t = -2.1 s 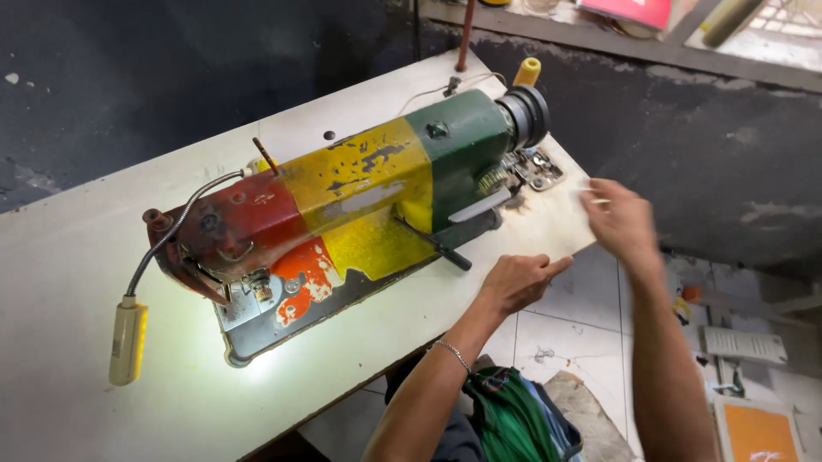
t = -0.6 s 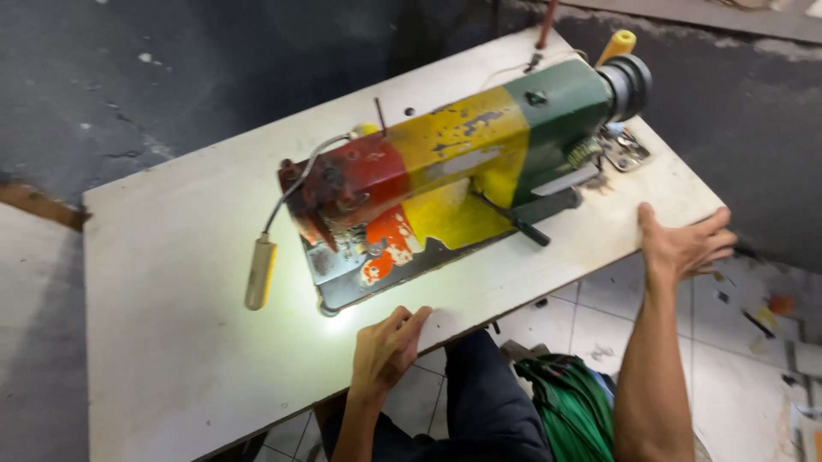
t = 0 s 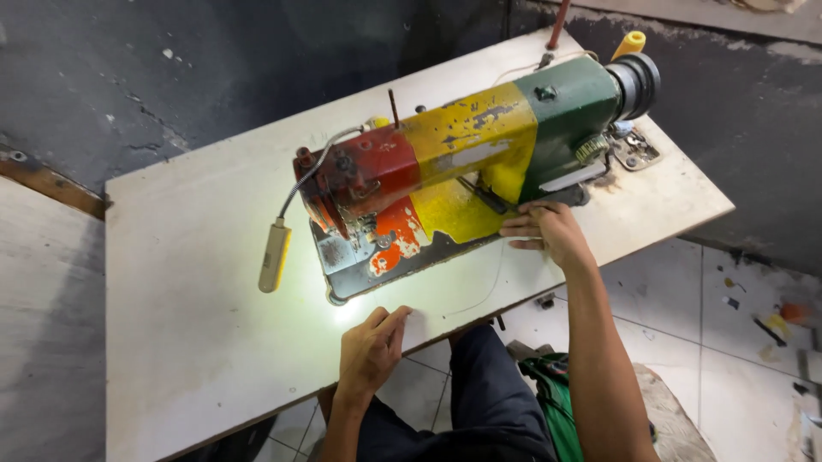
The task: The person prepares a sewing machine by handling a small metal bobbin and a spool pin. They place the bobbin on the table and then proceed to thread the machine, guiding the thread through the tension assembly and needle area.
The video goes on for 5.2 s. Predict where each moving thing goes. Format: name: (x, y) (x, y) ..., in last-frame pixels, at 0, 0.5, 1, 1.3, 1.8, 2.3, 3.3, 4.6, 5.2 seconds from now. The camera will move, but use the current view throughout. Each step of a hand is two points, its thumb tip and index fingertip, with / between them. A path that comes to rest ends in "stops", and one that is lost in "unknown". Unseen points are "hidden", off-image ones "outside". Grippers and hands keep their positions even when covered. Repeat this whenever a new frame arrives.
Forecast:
small metal bobbin: hidden (637, 145) (621, 133) (620, 132) hidden hidden (619, 134) hidden hidden
thin dark thread: (493, 285) (498, 265) (503, 245) (501, 246) (436, 289) hidden hidden hidden (538, 257)
left hand: (401, 319)/(408, 311) (405, 316)/(404, 307) (385, 315)/(384, 311) (359, 323)/(375, 315) (386, 327)/(391, 323) (359, 337)/(365, 329) (380, 348)/(387, 339) (454, 269)/(467, 257) (639, 245)/(657, 239)
right hand: (538, 210)/(521, 210) (646, 139)/(643, 142) (624, 132)/(627, 135) (622, 135)/(618, 132) (629, 116)/(639, 124) (617, 121)/(626, 123) (625, 138)/(618, 144) (575, 248)/(561, 249) (619, 131)/(627, 130)

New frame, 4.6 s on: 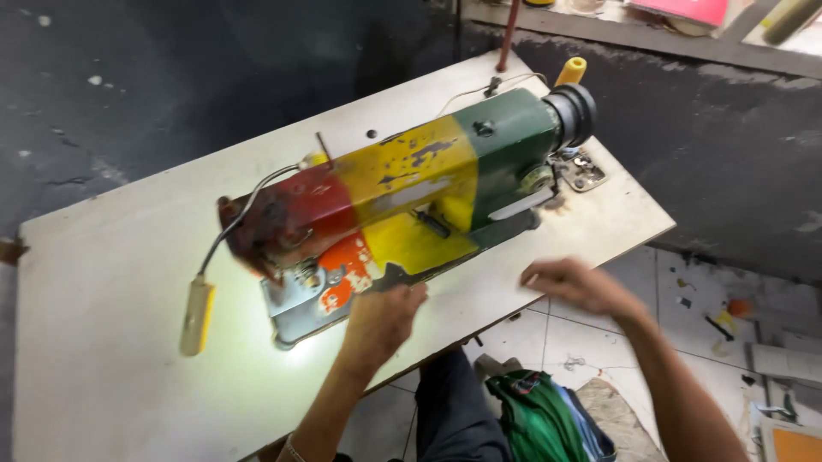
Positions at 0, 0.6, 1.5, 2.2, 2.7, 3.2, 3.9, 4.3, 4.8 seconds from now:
small metal bobbin: hidden hidden hidden hidden (576, 158) (557, 167) (546, 165) stops
thin dark thread: hidden (494, 281) (594, 245) hidden hidden (461, 289) hidden hidden hidden
left hand: (408, 303)/(421, 289) (587, 268)/(604, 261) (581, 268)/(603, 259) (583, 268)/(600, 259) (579, 269)/(595, 264) (535, 284)/(564, 278) (330, 324)/(337, 309) stops
right hand: (523, 279)/(510, 280) (564, 154)/(571, 151) (560, 155)/(567, 147) (557, 152)/(565, 153) (596, 161)/(582, 159) (556, 173)/(558, 176) (547, 169)/(553, 178) stops

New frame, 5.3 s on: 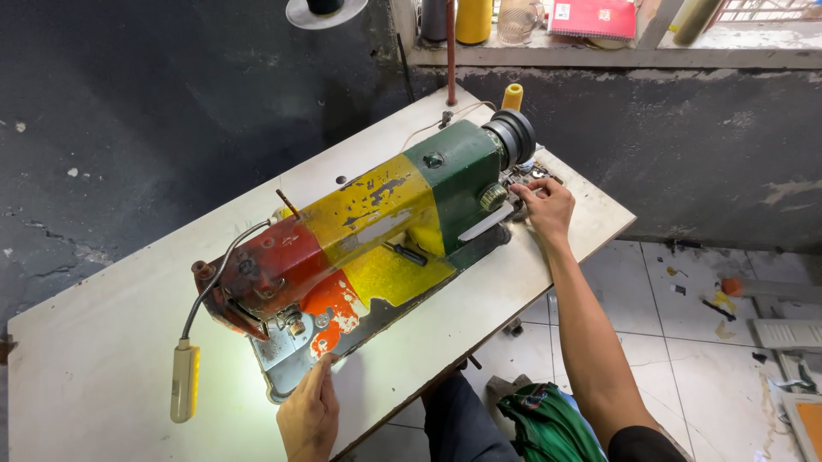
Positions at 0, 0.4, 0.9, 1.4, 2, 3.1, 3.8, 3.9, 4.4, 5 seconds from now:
left hand: (327, 370)/(334, 359) (324, 372)/(333, 359) (325, 372)/(333, 359) (323, 372)/(331, 361) (323, 373)/(331, 360) (320, 376)/(328, 362) (319, 378)/(328, 361) (318, 376)/(329, 361) (334, 374)/(338, 363) (353, 364)/(355, 366)

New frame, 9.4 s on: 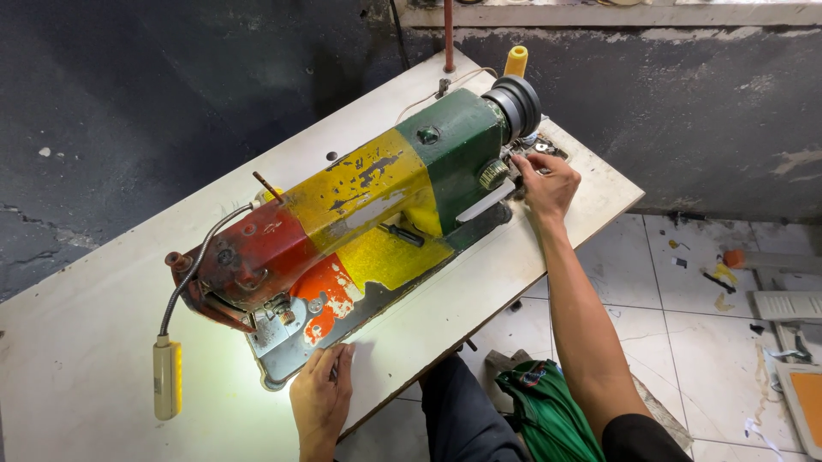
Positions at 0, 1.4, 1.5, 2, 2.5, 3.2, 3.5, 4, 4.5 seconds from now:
right hand: (517, 155)/(526, 156) (514, 154)/(539, 168) (514, 153)/(542, 171) (515, 153)/(543, 172) (517, 155)/(527, 155) (516, 154)/(526, 155) (514, 155)/(527, 153) (513, 154)/(530, 151) (514, 154)/(541, 159)

